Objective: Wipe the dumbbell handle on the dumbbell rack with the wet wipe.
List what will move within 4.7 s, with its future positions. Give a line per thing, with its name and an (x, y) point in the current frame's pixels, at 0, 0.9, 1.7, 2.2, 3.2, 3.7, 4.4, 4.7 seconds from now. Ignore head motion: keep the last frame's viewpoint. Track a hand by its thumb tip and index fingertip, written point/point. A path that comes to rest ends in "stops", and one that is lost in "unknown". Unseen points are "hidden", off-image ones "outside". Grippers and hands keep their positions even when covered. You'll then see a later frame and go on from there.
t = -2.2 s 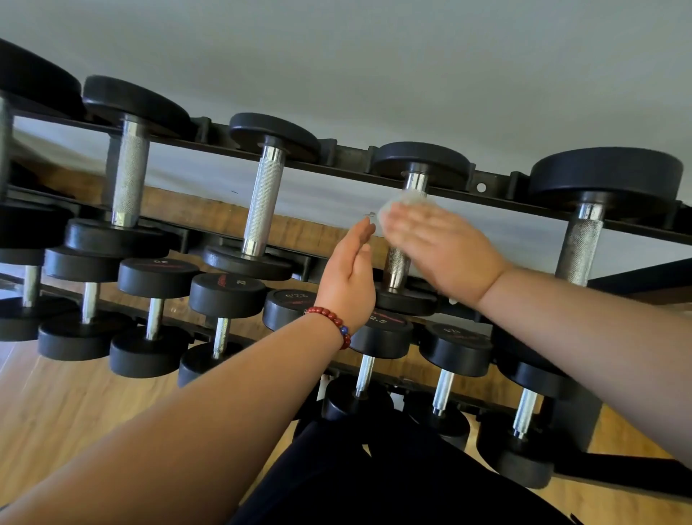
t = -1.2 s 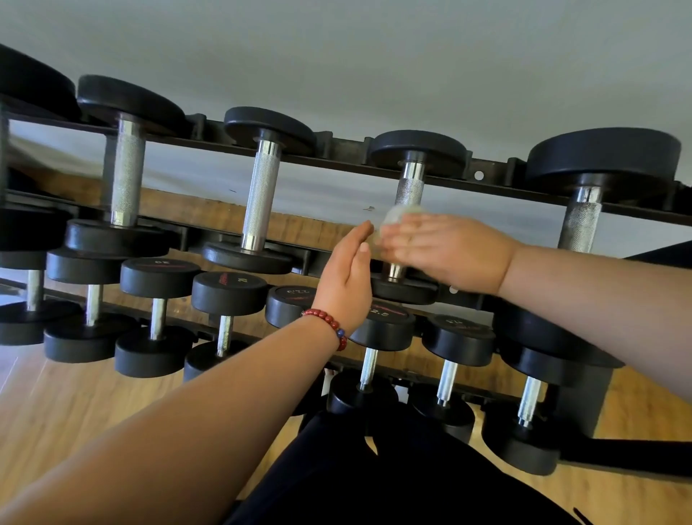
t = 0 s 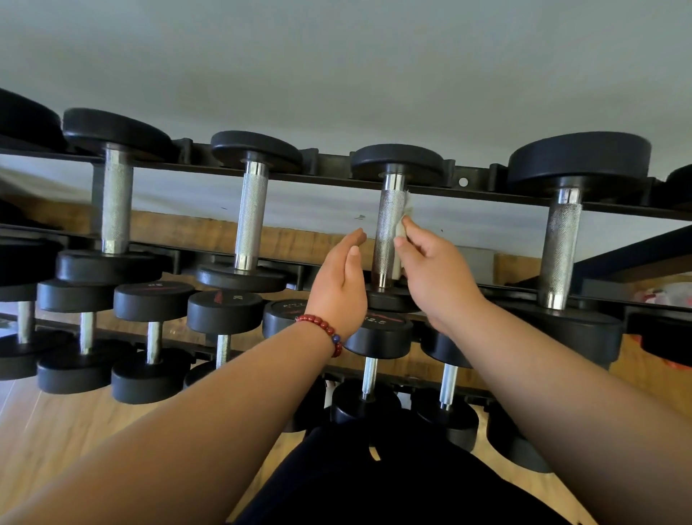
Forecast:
white wet wipe: (401, 229) (410, 197) (412, 193) (405, 234) (405, 262) (389, 257) (344, 217) (366, 215)
left hand: (353, 247)/(360, 229) (360, 250)/(370, 233) (356, 251)/(367, 233) (355, 251)/(366, 233) (355, 253)/(367, 233) (362, 245)/(375, 232) (343, 192)/(339, 205) (367, 198)/(367, 197)
right hand: (398, 237)/(399, 210) (407, 199)/(403, 183) (406, 204)/(408, 188) (405, 234)/(404, 215) (402, 266)/(394, 248) (402, 244)/(386, 226) (384, 233)/(394, 208) (391, 244)/(401, 221)

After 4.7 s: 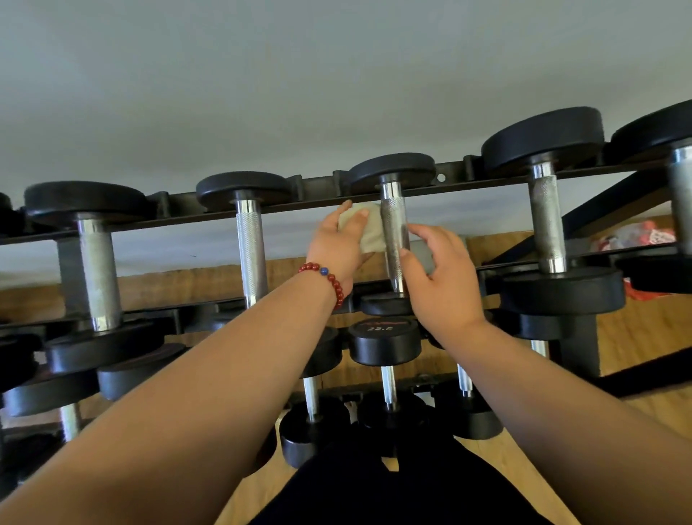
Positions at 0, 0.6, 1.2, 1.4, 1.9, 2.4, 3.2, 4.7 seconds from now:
white wet wipe: (367, 227) (372, 201) (376, 226) (372, 198) (377, 216) (378, 221) (383, 262) (411, 221)
left hand: (365, 211)/(362, 210) (378, 191)/(394, 208) (377, 217)/(391, 228) (382, 191)/(396, 204) (379, 203)/(395, 220) (378, 212)/(391, 214) (385, 242)/(396, 266) (383, 198)/(405, 211)
right hand: (402, 249)/(405, 225) (403, 252)/(406, 224) (407, 261)/(404, 236) (409, 261)/(405, 236) (413, 261)/(407, 234) stops

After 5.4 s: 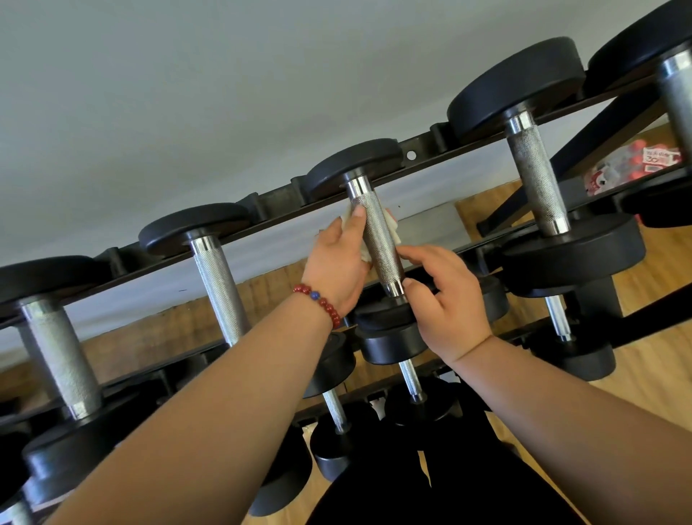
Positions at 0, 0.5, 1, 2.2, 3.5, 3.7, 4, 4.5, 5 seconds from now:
white wet wipe: (378, 227) (361, 243) (371, 280) (373, 281) (357, 254) (355, 260) (371, 275) (453, 292) (565, 278)
left hand: (360, 211)/(384, 217) (344, 209)/(370, 217) (371, 228)/(391, 243) (378, 217)/(382, 235) (358, 241)/(362, 238) (350, 253)/(352, 229) (349, 291)/(367, 232) (413, 336)/(447, 271) (536, 301)/(562, 228)
right hand: (409, 275)/(392, 246) (411, 276)/(393, 249) (413, 276)/(399, 242) (413, 277)/(398, 243) (416, 279)/(402, 241) (415, 280)/(403, 241) (416, 279)/(416, 237) (502, 305)/(491, 260) (597, 293)/(589, 243)

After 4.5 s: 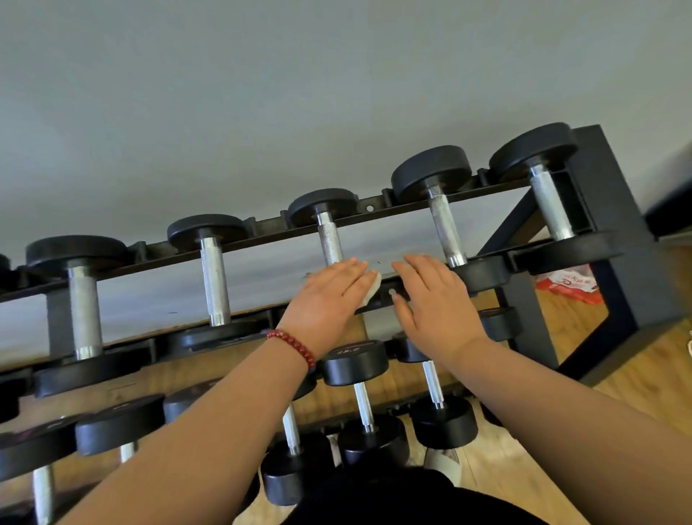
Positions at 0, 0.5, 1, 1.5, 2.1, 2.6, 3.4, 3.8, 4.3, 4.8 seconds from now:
white wet wipe: (371, 287) (436, 279) (431, 249) (421, 226) (425, 202) (428, 220) (425, 199) (423, 225) (447, 213) (470, 212)
left hand: (342, 317)/(367, 272) (418, 293)/(432, 246) (413, 264)/(427, 219) (421, 227)/(421, 209) (425, 200)/(437, 202) (426, 210)/(439, 217) (422, 194)/(438, 202) (413, 218)/(420, 212) (429, 200)/(424, 194) (450, 200)/(463, 203)
right hand: (396, 293)/(397, 268) (459, 293)/(456, 262) (458, 260)/(457, 234) (453, 249)/(460, 215) (448, 252)/(455, 218) (450, 252)/(453, 228) (451, 252)/(453, 228) (450, 250)/(450, 224) (458, 199)/(452, 198) (467, 200)/(469, 200)

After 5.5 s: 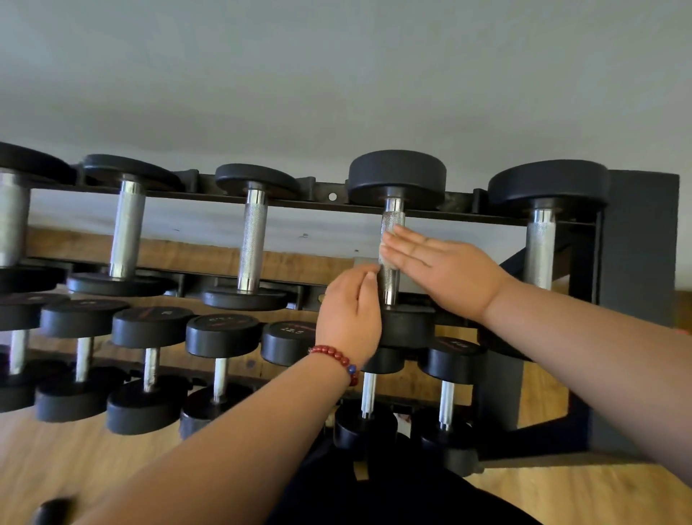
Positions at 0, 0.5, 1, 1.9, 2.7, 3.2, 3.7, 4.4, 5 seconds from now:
white wet wipe: (386, 245) (388, 226) (385, 240) (396, 226) (392, 224) (396, 223) (388, 267) (388, 271) (391, 226)
left hand: (364, 270)/(378, 264) (355, 271)/(369, 264) (355, 273)/(368, 265) (354, 274)/(369, 265) (353, 275)/(367, 263) (351, 275)/(366, 262) (347, 275)/(362, 261) (342, 284)/(357, 269) (344, 284)/(358, 270)
right hand: (427, 268)/(388, 245) (428, 247)/(389, 224) (422, 253)/(386, 241) (415, 258)/(381, 245) (415, 246)/(382, 236) (415, 259)/(380, 244) (412, 298)/(383, 295) (411, 298)/(381, 298) (402, 254)/(379, 239)

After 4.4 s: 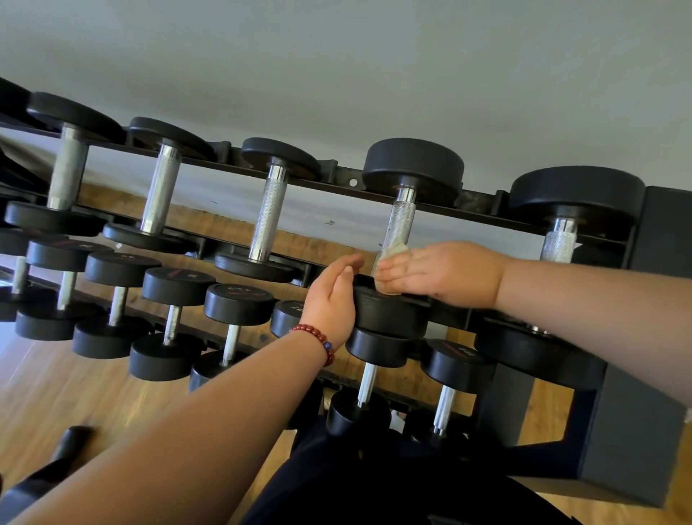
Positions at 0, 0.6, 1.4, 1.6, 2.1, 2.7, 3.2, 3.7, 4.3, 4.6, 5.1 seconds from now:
white wet wipe: (390, 260) (400, 217) (415, 211) (414, 215) (411, 228) (419, 217) (413, 232) (411, 248) (419, 216) (415, 236) (410, 259)
left hand: (344, 267)/(362, 255) (346, 267)/(363, 256) (361, 253)/(373, 244) (359, 255)/(373, 246) (357, 256)/(375, 249) (356, 256)/(373, 249) (370, 255)/(378, 249) (378, 273)/(376, 260) (378, 283)/(378, 263) stops
right hand: (408, 289)/(380, 286) (407, 245)/(387, 228) (418, 204)/(421, 192) (416, 203)/(420, 194) (407, 212)/(411, 212) (411, 200)/(413, 201) (405, 221)/(409, 220) (403, 233)/(407, 232) (412, 201)/(416, 199) (408, 218)/(412, 218) (402, 243)/(409, 244)

